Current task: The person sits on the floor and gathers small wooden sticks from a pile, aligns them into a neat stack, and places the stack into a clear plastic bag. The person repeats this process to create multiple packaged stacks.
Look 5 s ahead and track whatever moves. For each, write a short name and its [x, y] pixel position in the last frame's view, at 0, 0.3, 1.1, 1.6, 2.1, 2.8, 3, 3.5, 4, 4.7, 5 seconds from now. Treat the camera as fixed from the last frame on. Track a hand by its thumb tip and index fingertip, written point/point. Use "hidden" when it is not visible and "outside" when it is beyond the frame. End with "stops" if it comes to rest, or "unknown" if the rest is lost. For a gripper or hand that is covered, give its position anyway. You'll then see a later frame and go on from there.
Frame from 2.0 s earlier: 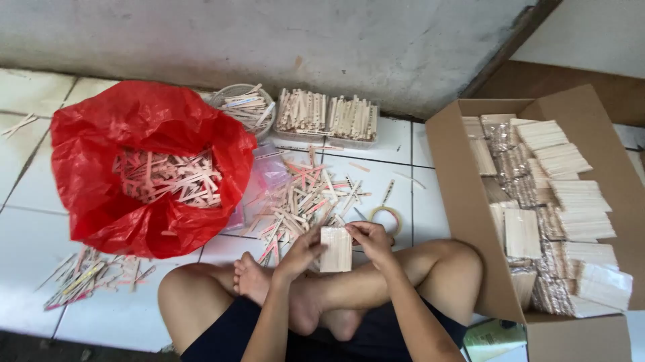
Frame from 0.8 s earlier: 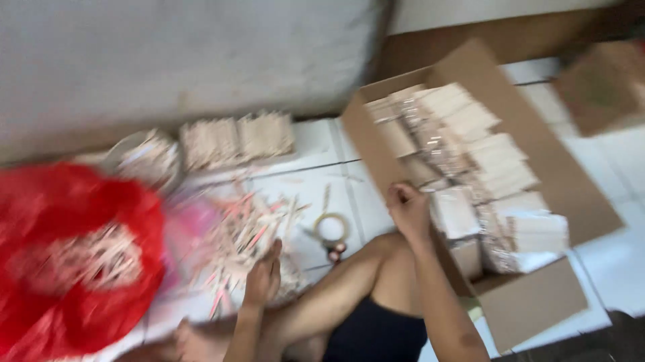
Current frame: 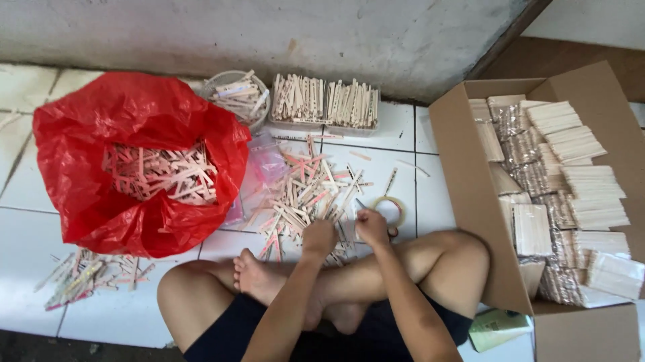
bunch of loose wooden sticks: hidden [382, 210] [345, 222] [347, 219] [363, 204] [368, 196] [370, 201] [353, 216] [348, 235] [339, 237] [344, 221]
left hand: [334, 231]/[331, 237] [350, 233]/[347, 232] [339, 219]/[339, 213] [347, 224]/[346, 215] [327, 196]/[327, 196] [321, 183]/[325, 175] [326, 180]/[330, 175] [358, 209]/[354, 201] [348, 234]/[351, 227] [341, 228]/[337, 217] [349, 211]/[343, 202]
right hand: [358, 219]/[356, 216] [379, 209]/[379, 206] [348, 223]/[348, 216] [346, 223]/[346, 216] [361, 205]/[362, 202] [367, 198]/[361, 191] [370, 199]/[363, 194] [351, 200]/[346, 202] [344, 220]/[337, 224] [335, 239]/[329, 244] [334, 221]/[331, 224]

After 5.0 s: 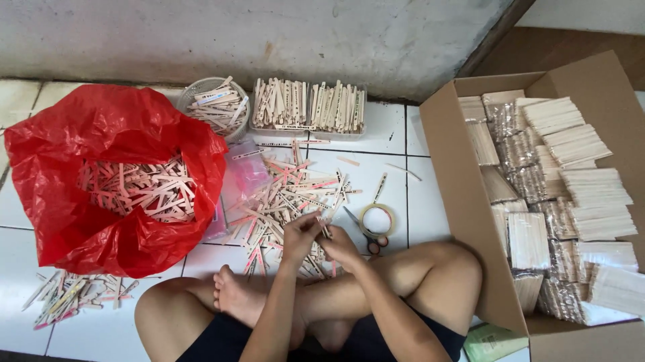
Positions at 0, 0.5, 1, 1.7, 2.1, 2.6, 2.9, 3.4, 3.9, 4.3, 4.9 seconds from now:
bunch of loose wooden sticks: [326, 233] [327, 251] [324, 255] [319, 242] [321, 242] [327, 257] [346, 221] [345, 215] [345, 216] [342, 217] [324, 224]
left hand: [329, 224]/[324, 214] [325, 228]/[326, 225] [326, 239]/[315, 225] [317, 234]/[316, 228] [318, 235]/[315, 226] [324, 236]/[321, 225] [311, 188]/[319, 177] [309, 184]/[311, 183] [307, 184]/[306, 193] [292, 209]/[294, 205] [313, 222]/[311, 212]
right hand: [315, 234]/[312, 236] [317, 246]/[316, 253] [312, 250]/[312, 259] [313, 241]/[313, 249] [315, 236]/[312, 240] [317, 251]/[315, 255] [342, 214]/[340, 217] [342, 208]/[338, 211] [342, 209]/[340, 209] [337, 211]/[335, 210] [317, 222]/[316, 218]

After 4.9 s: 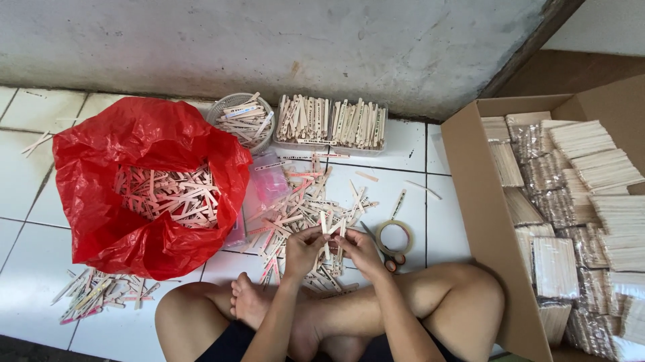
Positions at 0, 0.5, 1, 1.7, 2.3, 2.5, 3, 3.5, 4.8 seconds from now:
bunch of loose wooden sticks: [341, 239] [358, 227] [350, 232] [390, 224] [366, 221] [362, 224] [363, 223] [360, 224] [400, 215]
left hand: [330, 236]/[328, 227] [315, 229]/[321, 230] [346, 244]/[356, 238] [358, 210]/[354, 203] [356, 226]/[357, 216] [353, 236]/[357, 224] [351, 235]/[353, 225] [354, 234]/[360, 223] [391, 212]/[394, 209]
right hand: [334, 237]/[333, 233] [355, 225]/[353, 222] [344, 228]/[341, 225] [393, 216]/[391, 216] [362, 217]/[361, 215] [358, 222]/[358, 221] [361, 221]/[363, 217] [353, 221]/[351, 218] [397, 211]/[397, 209]

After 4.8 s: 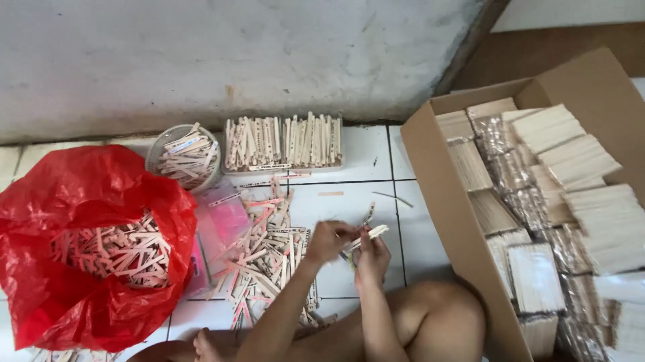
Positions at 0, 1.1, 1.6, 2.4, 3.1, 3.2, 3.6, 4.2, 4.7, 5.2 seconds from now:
bunch of loose wooden sticks: [367, 237] [362, 239] [337, 249] [350, 245] [338, 256] [339, 253] [318, 276] [315, 287] [307, 315] [298, 318]
left hand: [355, 238]/[358, 233] [325, 243]/[322, 233] [331, 252]/[331, 245] [316, 287]/[316, 291] [301, 281]/[298, 278] [306, 301]/[293, 292] [294, 287]/[300, 295] [300, 305]/[303, 292] [293, 330]/[299, 320] [287, 318]/[286, 311]
right hand: [363, 233]/[365, 229] [361, 233]/[360, 228] [334, 244]/[331, 237] [349, 237]/[347, 233] [333, 247]/[335, 243] [336, 246]/[337, 242] [309, 271]/[310, 266] [314, 279]/[316, 275] [306, 303]/[307, 297] [293, 314]/[296, 312]

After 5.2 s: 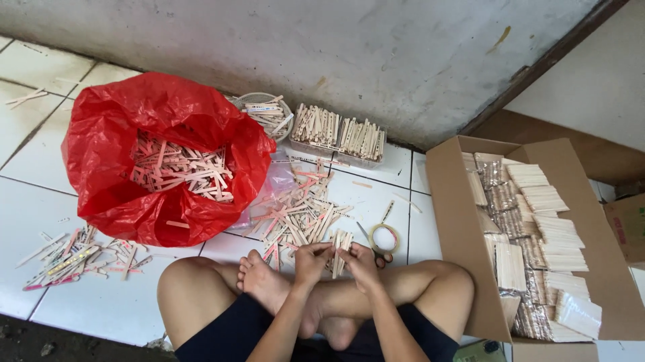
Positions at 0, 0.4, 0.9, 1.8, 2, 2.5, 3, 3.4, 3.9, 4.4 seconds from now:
bunch of loose wooden sticks: [341, 252] [338, 256] [335, 259] [334, 260] [335, 261] [337, 259] [342, 252] [373, 231] [370, 232] [350, 245]
left hand: [334, 248]/[333, 244] [337, 251]/[336, 247] [334, 253]/[340, 232] [335, 250]/[336, 235] [336, 254]/[336, 249] [346, 252]/[343, 238] [342, 244]/[340, 227] [324, 230]/[315, 226] [322, 210]/[322, 207] [349, 229]/[343, 227]
right hand: [337, 249]/[337, 249] [330, 249]/[330, 256] [327, 261]/[330, 260] [326, 264]/[331, 267] [325, 265]/[328, 266] [327, 265]/[327, 266] [331, 254]/[332, 254] [367, 226]/[366, 225] [364, 228]/[362, 227] [344, 247]/[343, 247]

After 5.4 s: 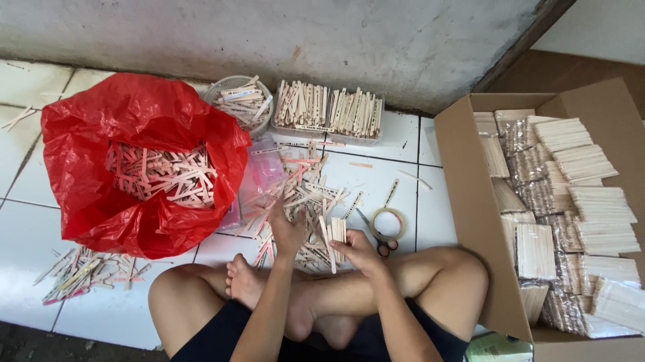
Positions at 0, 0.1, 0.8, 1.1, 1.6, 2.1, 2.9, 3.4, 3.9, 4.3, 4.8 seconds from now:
bunch of loose wooden sticks: [338, 240] [337, 241] [333, 254] [332, 256] [334, 253] [333, 253] [334, 250] [334, 250] [333, 248] [326, 257] [325, 257]
left hand: [304, 209]/[286, 193] [320, 225]/[319, 206] [326, 245]/[324, 231] [326, 245]/[327, 231] [327, 246]/[324, 229] [325, 242]/[322, 233] [320, 237]/[320, 229] [326, 239]/[328, 231] [328, 239]/[324, 228] [322, 248]/[321, 231] [323, 248]/[321, 231]
right hand: [325, 240]/[331, 243] [327, 241]/[332, 243] [328, 256]/[331, 255] [322, 255]/[326, 254] [324, 254]/[327, 255] [320, 252]/[327, 255] [327, 249]/[327, 249] [326, 250]/[326, 251] [325, 244]/[326, 246] [311, 258]/[314, 260] [317, 260]/[315, 258]

